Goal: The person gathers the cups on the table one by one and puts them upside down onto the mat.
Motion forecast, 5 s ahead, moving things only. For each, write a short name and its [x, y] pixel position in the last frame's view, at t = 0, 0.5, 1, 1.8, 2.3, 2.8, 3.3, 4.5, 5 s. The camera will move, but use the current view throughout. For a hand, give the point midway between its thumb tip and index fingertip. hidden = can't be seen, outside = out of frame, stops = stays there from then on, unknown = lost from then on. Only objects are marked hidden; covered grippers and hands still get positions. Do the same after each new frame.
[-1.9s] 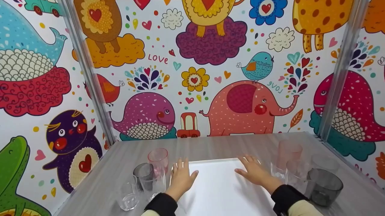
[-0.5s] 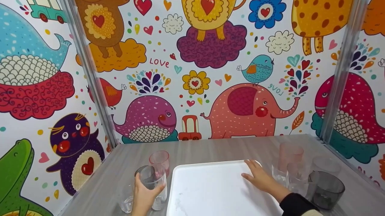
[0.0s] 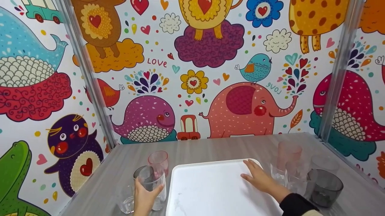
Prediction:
tall clear glass: [155, 190] [156, 172] [190, 165] [208, 167] [210, 168] [227, 154] [244, 164] [250, 161] [250, 159]
left hand: [150, 183] [153, 169] [175, 165] [196, 166] [198, 168] [198, 170] [206, 189] [194, 197] [147, 180]
right hand: [242, 170] [244, 172] [242, 174] [220, 170] [220, 172] [237, 153] [247, 155] [243, 156] [220, 172]

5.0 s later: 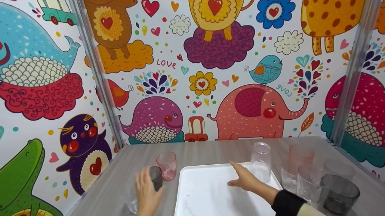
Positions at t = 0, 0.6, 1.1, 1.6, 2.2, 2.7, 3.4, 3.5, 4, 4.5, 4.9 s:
short clear faceted glass: [132, 200] [132, 200] [132, 200] [136, 197] [136, 196] [149, 185] [191, 174] [196, 175] [214, 181] [219, 182] [226, 177]
left hand: [156, 181] [132, 189] [133, 193] [133, 194] [133, 193] [144, 180] [180, 172] [187, 173] [204, 182] [208, 182] [212, 181]
right hand: [229, 175] [232, 182] [235, 182] [235, 183] [235, 185] [237, 185] [235, 184] [234, 184] [226, 182] [224, 185] [232, 177]

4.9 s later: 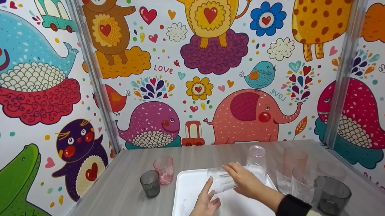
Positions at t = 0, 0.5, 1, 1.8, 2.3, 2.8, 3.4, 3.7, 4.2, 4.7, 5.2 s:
short clear faceted glass: [223, 179] [253, 186] [267, 189] stops
frosted textured glass: [330, 171] [330, 171] [330, 171] [330, 171] [330, 171] [330, 171] [330, 171] [329, 172] [330, 167] [332, 162] [324, 143]
left hand: [209, 185] [208, 193] [207, 195] [205, 197] [203, 197] [202, 199] [201, 200] [201, 200] [200, 200] [198, 199] [197, 200]
right hand: [228, 180] [250, 185] [261, 187] [259, 183] [300, 144] [342, 166] [335, 172] [334, 172] unknown

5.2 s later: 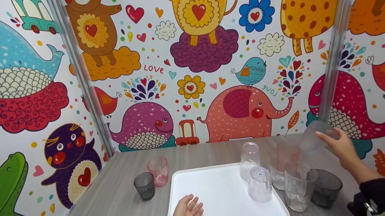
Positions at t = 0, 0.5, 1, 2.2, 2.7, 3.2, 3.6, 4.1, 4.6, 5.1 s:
frosted textured glass: [315, 137] [291, 132] [259, 143] [227, 171] [220, 165] [193, 164] [184, 171] [181, 174] stops
left hand: [192, 199] [194, 199] [198, 193] [215, 173] [208, 166] [186, 160] [181, 163] [182, 166] [184, 167] [183, 160]
right hand: [328, 134] [306, 128] [272, 140] [239, 168] [240, 170] [236, 178] [234, 193] [235, 204] [239, 205] [240, 205]

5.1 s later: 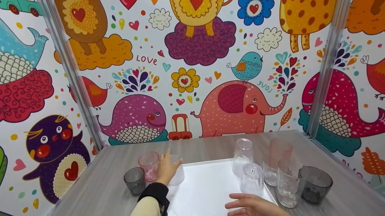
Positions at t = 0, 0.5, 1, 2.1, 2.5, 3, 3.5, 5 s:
small dark gray glass: [135, 180] [135, 180] [135, 180] [135, 180] [129, 172] [136, 160] [166, 154] [207, 169]
left hand: [175, 156] [146, 149] [130, 169] [131, 181] [124, 172] [129, 163] [158, 156] [202, 169]
right hand: [232, 202] [233, 201] [234, 201] [237, 203] [237, 203] [237, 203] [227, 196] [214, 167]

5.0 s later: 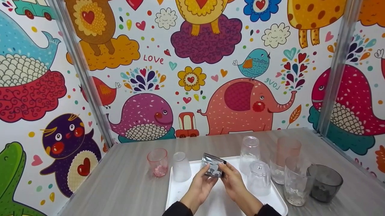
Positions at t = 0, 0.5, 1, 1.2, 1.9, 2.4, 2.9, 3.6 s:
small dark gray glass: [213, 166] [222, 153] [228, 159] [230, 161] stops
left hand: [208, 166] [201, 173] [199, 175] [197, 176] [193, 178] stops
right hand: [221, 165] [226, 151] [226, 153] [226, 157] [223, 161] [223, 159] [232, 135] [310, 144]

